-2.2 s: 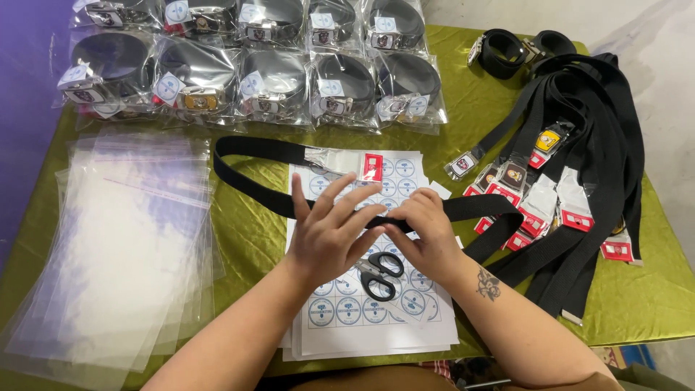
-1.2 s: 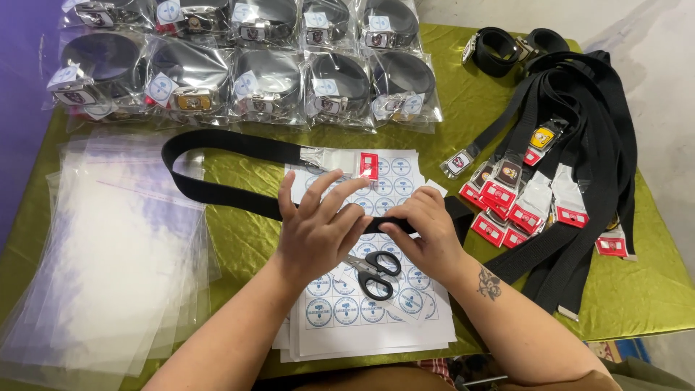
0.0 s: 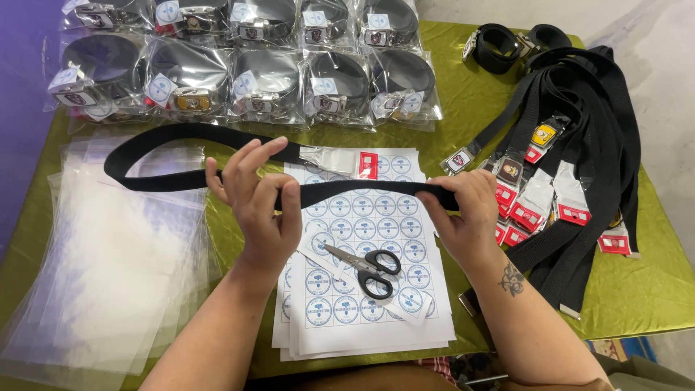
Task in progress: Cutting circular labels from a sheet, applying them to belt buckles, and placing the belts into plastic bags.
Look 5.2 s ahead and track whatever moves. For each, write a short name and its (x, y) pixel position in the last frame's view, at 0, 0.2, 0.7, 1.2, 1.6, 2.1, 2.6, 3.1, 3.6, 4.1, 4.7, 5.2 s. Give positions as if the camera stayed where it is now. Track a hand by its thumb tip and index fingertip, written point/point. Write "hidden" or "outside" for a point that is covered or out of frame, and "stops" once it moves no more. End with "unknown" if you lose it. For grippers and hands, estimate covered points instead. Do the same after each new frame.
black belt with silver buckle and red-white tag: (195, 180) (192, 180) (237, 184) (248, 197) (263, 215) (261, 218) (258, 221) (260, 225) (268, 223) (274, 223) (363, 226) (366, 228)
left hand: (295, 184)/(295, 193) (282, 184)/(287, 192) (340, 227)/(335, 217) (343, 224)/(347, 216) (355, 228)/(365, 225) (338, 229)/(349, 211) (335, 207)/(347, 210) (340, 217)/(363, 190) (351, 221)/(371, 195) (355, 229)/(367, 211) (357, 229)/(359, 207) (354, 228)/(357, 219)
right hand: (420, 191)/(429, 183) (429, 180)/(423, 174) (428, 187)/(414, 193) (431, 180)/(421, 169) (421, 187)/(411, 189) (398, 204)/(395, 184) (401, 194)/(394, 180) (393, 207)/(390, 214) (391, 221)/(388, 226) (378, 216)/(381, 214) (384, 208)/(389, 204) (390, 196)/(388, 191)

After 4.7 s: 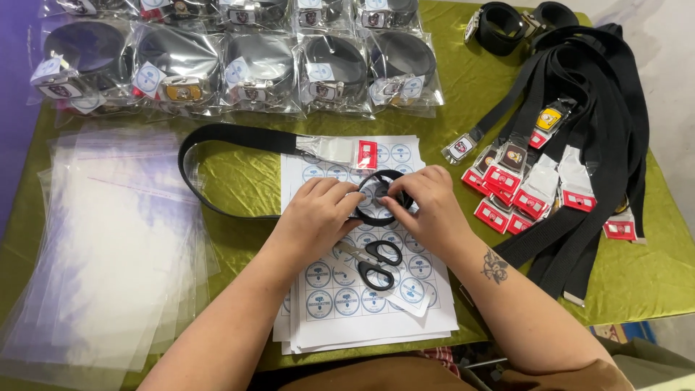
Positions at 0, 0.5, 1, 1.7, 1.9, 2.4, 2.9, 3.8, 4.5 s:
black belt with silver buckle and red-white tag: (364, 216) (367, 218) (367, 175) (365, 170) (368, 170) (364, 200) (369, 176) (368, 187) (372, 188)
left hand: (358, 219)/(359, 198) (354, 219)/(358, 210) (357, 216)/(356, 196) (352, 210)/(360, 204) (348, 207)/(354, 193) (343, 210)/(346, 187) (352, 211)/(352, 194) (351, 214)/(349, 203) (348, 211)/(349, 192)
right hand: (385, 198)/(390, 194) (391, 185)/(389, 180) (377, 212)/(369, 210) (375, 214)/(366, 201) (380, 210)/(366, 202) (399, 196)/(395, 203) (369, 215)/(362, 206) (379, 217)/(371, 207) (407, 197)/(394, 200)

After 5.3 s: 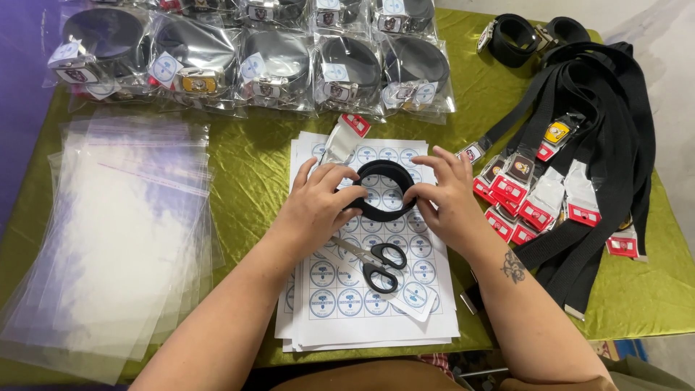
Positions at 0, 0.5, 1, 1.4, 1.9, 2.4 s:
left hand: (356, 212)/(361, 193) (332, 169)/(323, 152) (355, 189)/(352, 181) (353, 189)/(349, 162) (362, 198)/(363, 173) (363, 207)/(370, 176)
right hand: (416, 196)/(408, 201) (393, 211)/(383, 203) (410, 198)/(405, 203) (401, 199)/(397, 177) (410, 186)/(414, 166) (382, 215)/(384, 200)

